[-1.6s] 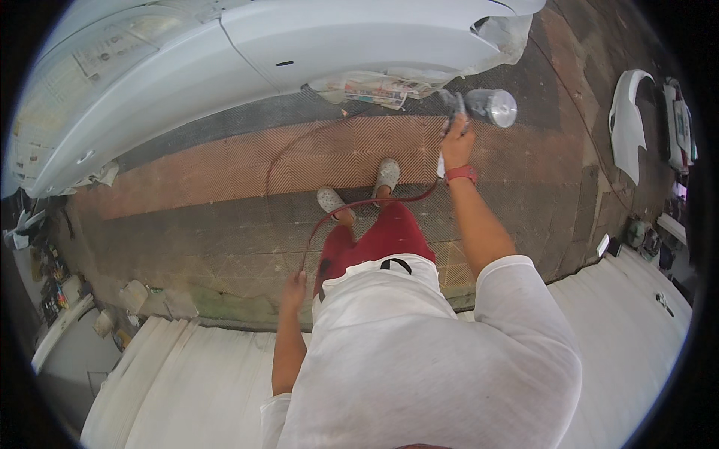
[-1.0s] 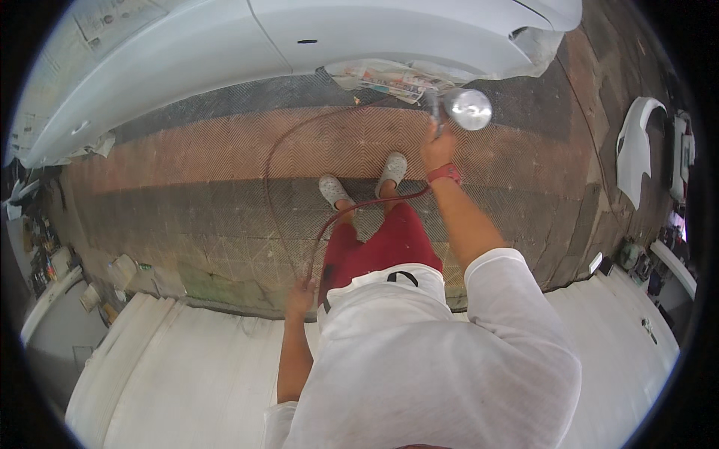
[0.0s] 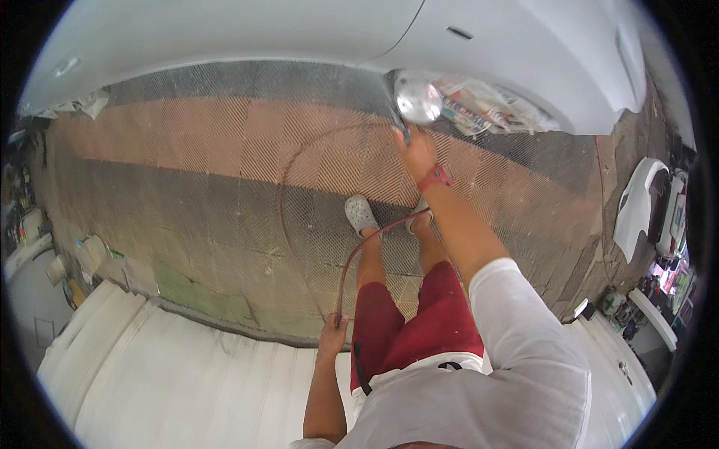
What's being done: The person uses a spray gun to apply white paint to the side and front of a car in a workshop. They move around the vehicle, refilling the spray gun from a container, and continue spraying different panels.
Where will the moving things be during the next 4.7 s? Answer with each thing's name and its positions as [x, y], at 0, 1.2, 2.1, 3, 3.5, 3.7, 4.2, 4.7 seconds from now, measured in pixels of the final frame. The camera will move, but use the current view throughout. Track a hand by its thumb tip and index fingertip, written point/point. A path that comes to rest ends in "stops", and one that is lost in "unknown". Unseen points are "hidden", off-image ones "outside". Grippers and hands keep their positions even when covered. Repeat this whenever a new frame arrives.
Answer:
metal spray gun with paint cup: [409, 101] [636, 309] [665, 166] [678, 140] hidden hidden [681, 153] hidden
red air hose: [351, 256] [579, 264] [601, 237] [582, 215] [578, 209] [599, 206] [620, 205] [616, 202]
left hand: [345, 317]/[340, 317] [494, 257]/[482, 248] [533, 290]/[519, 284] [498, 269]/[482, 259] [480, 271]/[465, 263] [482, 256]/[470, 248] [513, 225]/[500, 220] [492, 241]/[484, 244]
right hand: [394, 131]/[404, 123] [635, 314]/[629, 296] [668, 177]/[652, 176] [680, 148]/[664, 148] unknown

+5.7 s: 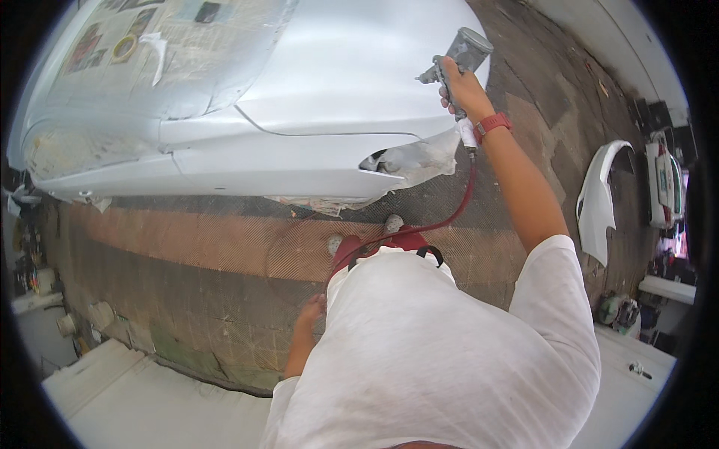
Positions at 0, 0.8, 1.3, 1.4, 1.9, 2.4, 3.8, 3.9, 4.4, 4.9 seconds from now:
metal spray gun with paint cup: [454, 63] [480, 64] [319, 21] [319, 17] [483, 51] [518, 71] [515, 58] [530, 72] [517, 108] [555, 89]
red air hose: [404, 232] [417, 223] [357, 219] [357, 215] [430, 214] [453, 215] [449, 202] [465, 203] [478, 186] [527, 148]
left hand: [322, 294]/[325, 296] [328, 293]/[331, 298] [312, 302]/[319, 305] [312, 302]/[319, 304] [325, 290]/[325, 291] [339, 289]/[340, 293] [336, 281]/[341, 286] [345, 277]/[348, 283] [421, 251]/[419, 260] [464, 201]/[462, 208]
right hand: [444, 57]/[441, 83] [469, 62]/[465, 84] [307, 22]/[317, 54] [310, 15]/[316, 45] [473, 46]/[470, 69] [504, 64]/[500, 84] [505, 49]/[498, 68] [523, 63]/[513, 81] [521, 123]/[509, 124] [553, 95]/[543, 95]

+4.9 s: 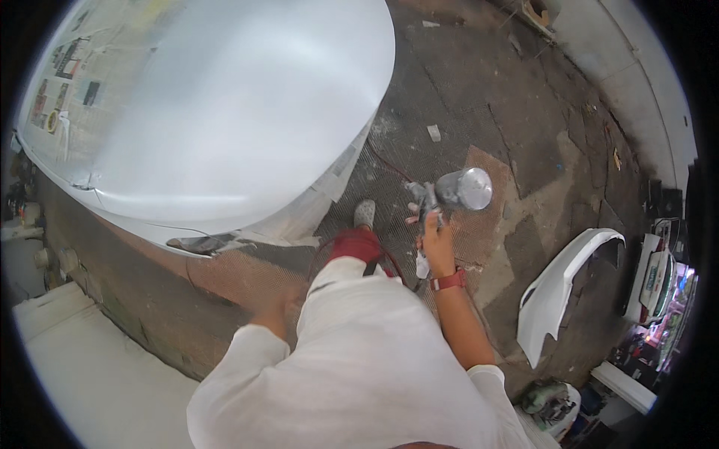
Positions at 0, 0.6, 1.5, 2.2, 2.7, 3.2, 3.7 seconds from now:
metal spray gun with paint cup: [446, 194] [492, 119] [310, 3] [226, 50] outside outside [254, 87]
red air hose: [389, 258] [441, 205] [392, 162] [381, 143] [411, 79] [419, 98] [398, 176]
left hand: [308, 285]/[310, 288] [370, 268]/[375, 277] [410, 257]/[418, 256] [417, 250]/[425, 249] [413, 212]/[421, 215] [422, 221]/[427, 223] [427, 265]/[437, 263]
right hand: [427, 207]/[422, 198] [495, 128]/[475, 139] [295, 13]/[298, 36] [218, 58]/[243, 75] outside outside [250, 96]/[274, 109]

